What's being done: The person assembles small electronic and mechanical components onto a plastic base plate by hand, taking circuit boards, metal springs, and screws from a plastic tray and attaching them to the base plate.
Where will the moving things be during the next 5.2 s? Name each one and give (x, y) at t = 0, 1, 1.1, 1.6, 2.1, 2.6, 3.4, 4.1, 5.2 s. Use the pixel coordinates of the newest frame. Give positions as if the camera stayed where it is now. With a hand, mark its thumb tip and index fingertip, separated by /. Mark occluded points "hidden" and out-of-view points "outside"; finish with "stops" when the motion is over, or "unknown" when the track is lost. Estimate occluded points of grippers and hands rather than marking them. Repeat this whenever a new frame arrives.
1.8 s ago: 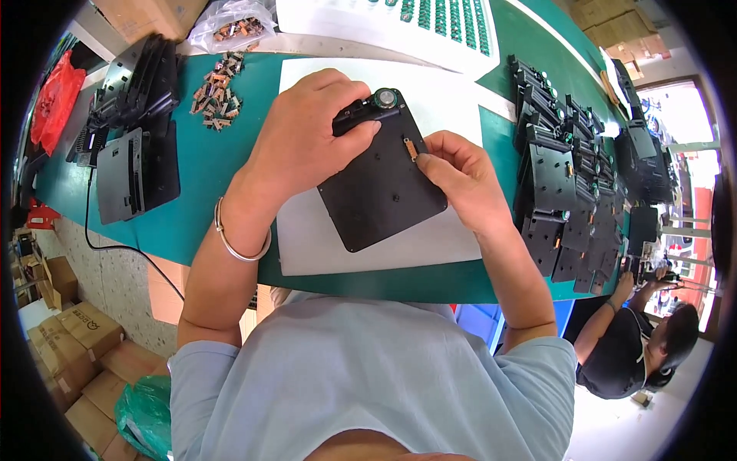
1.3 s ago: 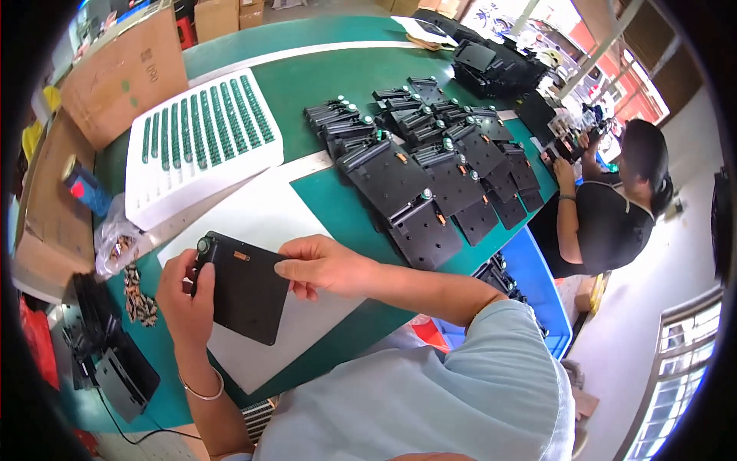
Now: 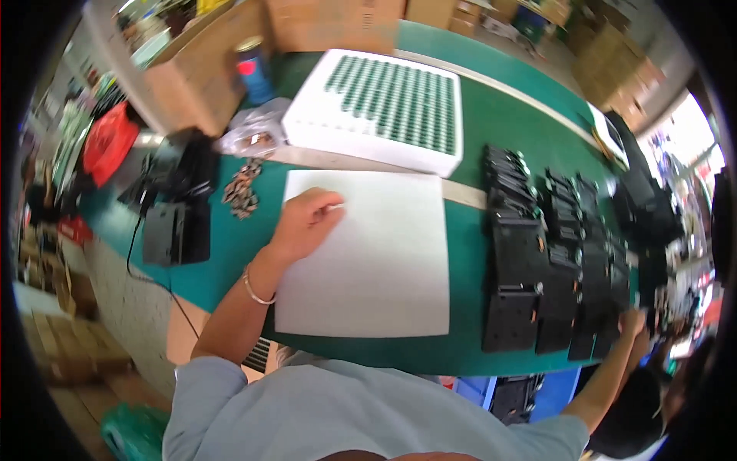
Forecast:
black plastic base plate: (165, 234) (165, 234) (163, 240) (208, 195) (358, 230) (350, 254) (361, 269) stops
small copper-coloured slide switch: hidden hidden hidden hidden hidden hidden hidden (263, 192) (393, 223)
left hand: (335, 210)/(335, 201) (362, 198)/(366, 182) (357, 191)/(359, 173) (355, 177)/(357, 155) (346, 218)/(359, 203) (346, 224)/(352, 201) (365, 232)/(361, 213) (368, 226)/(365, 191) (360, 232)/(353, 217)
right hand: (627, 282)/(622, 283) (176, 265)/(154, 226) (186, 267)/(162, 223) (232, 168)/(208, 187) (399, 158)/(382, 209) (365, 199)/(366, 207) (283, 190)/(282, 184) (274, 199)/(271, 190) (397, 226)/(394, 216)

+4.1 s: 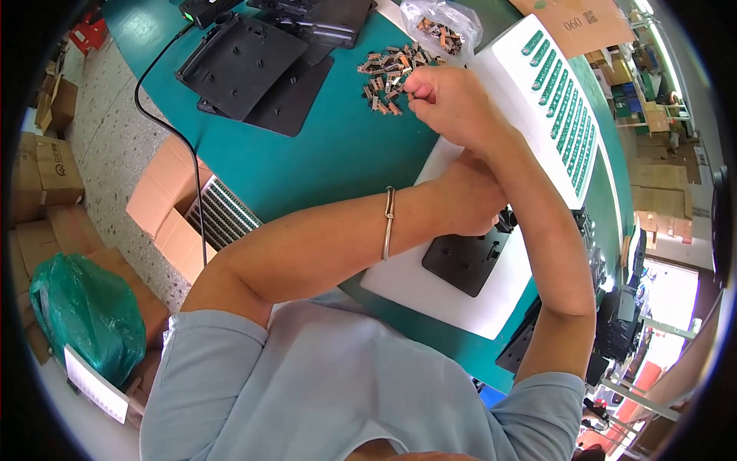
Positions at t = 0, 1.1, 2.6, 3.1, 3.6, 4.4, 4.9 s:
small copper-coloured slide switch: (404, 89) (514, 224) (489, 249) stops
left hand: (495, 212)/(522, 184) (484, 210)/(489, 193) (489, 214)/(487, 193) (482, 209)/(488, 192) (486, 217)/(486, 197) stops
right hand: (414, 107)/(413, 93) (516, 229)/(519, 219) (486, 260)/(493, 248) (485, 262)/(492, 251) (490, 262)/(497, 251) (543, 90)/(539, 87) (540, 84)/(541, 82)

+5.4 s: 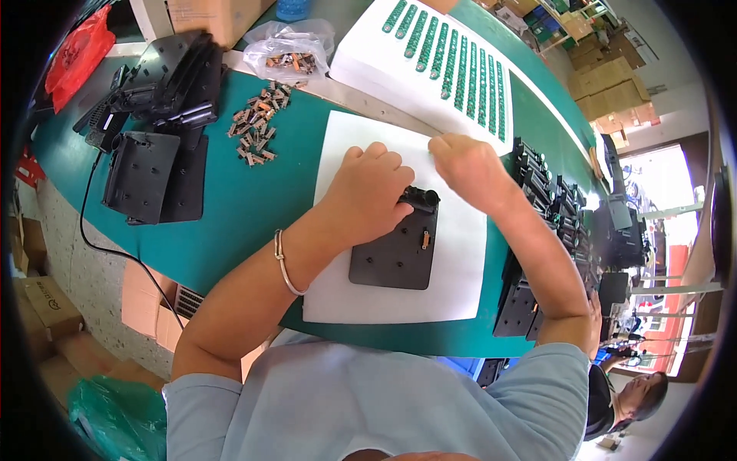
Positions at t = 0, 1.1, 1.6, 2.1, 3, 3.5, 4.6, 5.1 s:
black plastic base plate: (394, 239) (388, 238) (387, 238) (387, 238) (386, 239) (387, 244) (385, 220) (600, 264)
small copper-coloured slide switch: (425, 240) (422, 238) (422, 238) (422, 237) (422, 238) (420, 243) (425, 215) (612, 272)
small round green circuit board: hidden (427, 158) (432, 182) (426, 192) (425, 194) (426, 202) (410, 162) (622, 251)
left hand: (402, 210)/(402, 189) (399, 205)/(396, 185) (399, 204)/(397, 184) (402, 205)/(397, 186) (398, 204)/(396, 183) (395, 213)/(397, 191) (392, 186)/(390, 164) (370, 161)/(368, 150)
right hand: (440, 152)/(445, 153) (437, 165)/(435, 155) (443, 189)/(440, 179) (436, 199)/(436, 191) (440, 194)/(440, 192) (458, 117)/(457, 118) (452, 254)/(439, 258) (609, 289)/(605, 284)

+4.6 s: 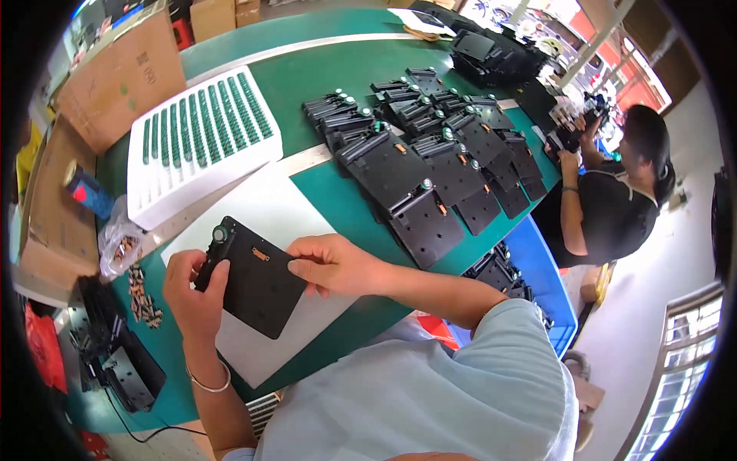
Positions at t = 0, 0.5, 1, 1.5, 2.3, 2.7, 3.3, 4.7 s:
black plastic base plate: (253, 278) (490, 102) (500, 129) (500, 129) hidden hidden hidden hidden
black plastic base plate: (129, 380) (129, 380) (129, 380) (129, 380) (129, 380) (129, 380) (129, 383) (271, 298)
small copper-coloured slide switch: (260, 255) (508, 97) (513, 123) hidden hidden hidden hidden hidden
small round green circuit board: (220, 234) (497, 72) (502, 107) hidden hidden hidden hidden hidden
left hand: (218, 265)/(202, 255) (207, 256)/(201, 249) (210, 260)/(205, 254) (211, 273)/(205, 267) (247, 233)/(246, 228) (231, 223)/(225, 205) (252, 230)/(244, 222) (256, 275)/(241, 260)
right hand: (291, 266)/(291, 274) (520, 112)/(513, 112) (524, 131)/(524, 132) (523, 110)/(517, 110) (120, 307)/(114, 299) (129, 379)/(110, 370) (148, 389)/(127, 386) (263, 252)/(247, 241)

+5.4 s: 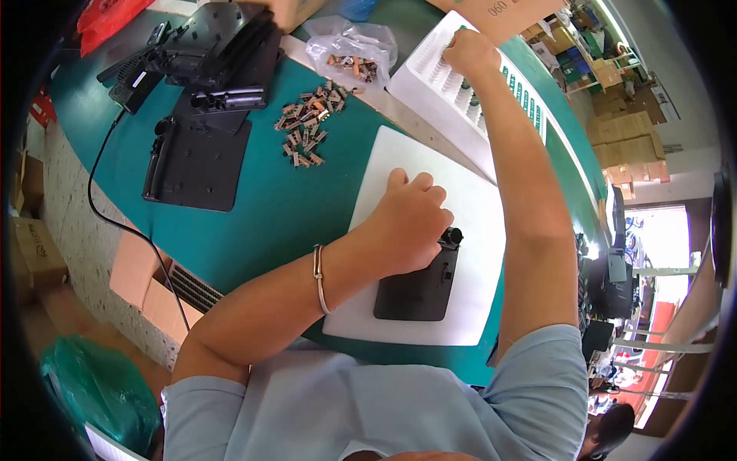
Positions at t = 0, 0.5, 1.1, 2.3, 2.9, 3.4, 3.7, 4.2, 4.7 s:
small round green circuit board: hidden (466, 164) (455, 183) (449, 230) stops
left hand: (431, 246)/(431, 229) (433, 246)/(436, 226) (426, 240)/(432, 219) (420, 237)/(427, 216) stops
right hand: (448, 54)/(454, 47) (468, 166)/(474, 164) (461, 191)/(460, 179) (454, 238)/(457, 229) (458, 236)/(457, 229) (457, 235)/(456, 228) (455, 235)/(457, 229) (454, 234)/(454, 228) (489, 225)/(488, 218)

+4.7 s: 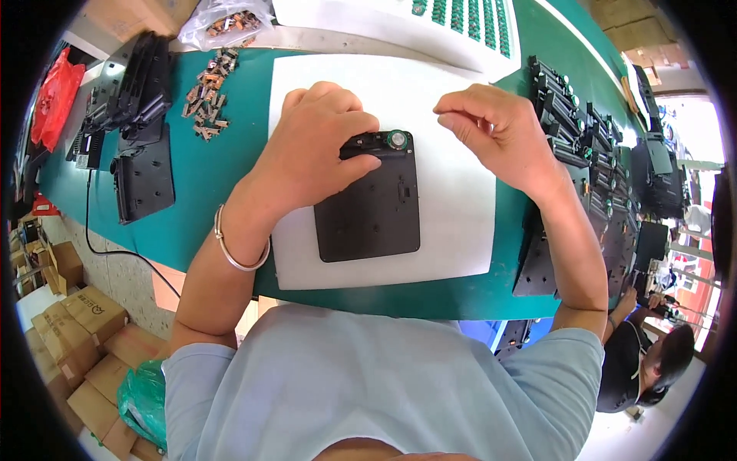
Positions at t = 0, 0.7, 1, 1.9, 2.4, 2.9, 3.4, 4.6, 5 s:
black plastic base plate: (367, 198) (386, 210) (391, 208) (390, 205) (388, 203) (375, 199) stops
small round green circuit board: (397, 139) (409, 142) (411, 141) (417, 138) (414, 137) stops
small copper-coloured slide switch: hidden hidden (238, 120) (266, 99) (279, 62) (399, 157) (428, 188) (415, 189) (415, 188)
left hand: (368, 162)/(374, 131) (392, 154)/(399, 114) (399, 155)/(404, 110) (395, 157)/(405, 110) (387, 158)/(387, 135) (380, 157)/(380, 130) stops
right hand: (450, 118)/(446, 111) (245, 124)/(242, 116) (246, 117)/(242, 112) (270, 108)/(260, 97) (287, 76)/(280, 60) (399, 173)/(398, 137) (432, 199)/(430, 182) (422, 199)/(421, 184) (422, 199)/(420, 183)

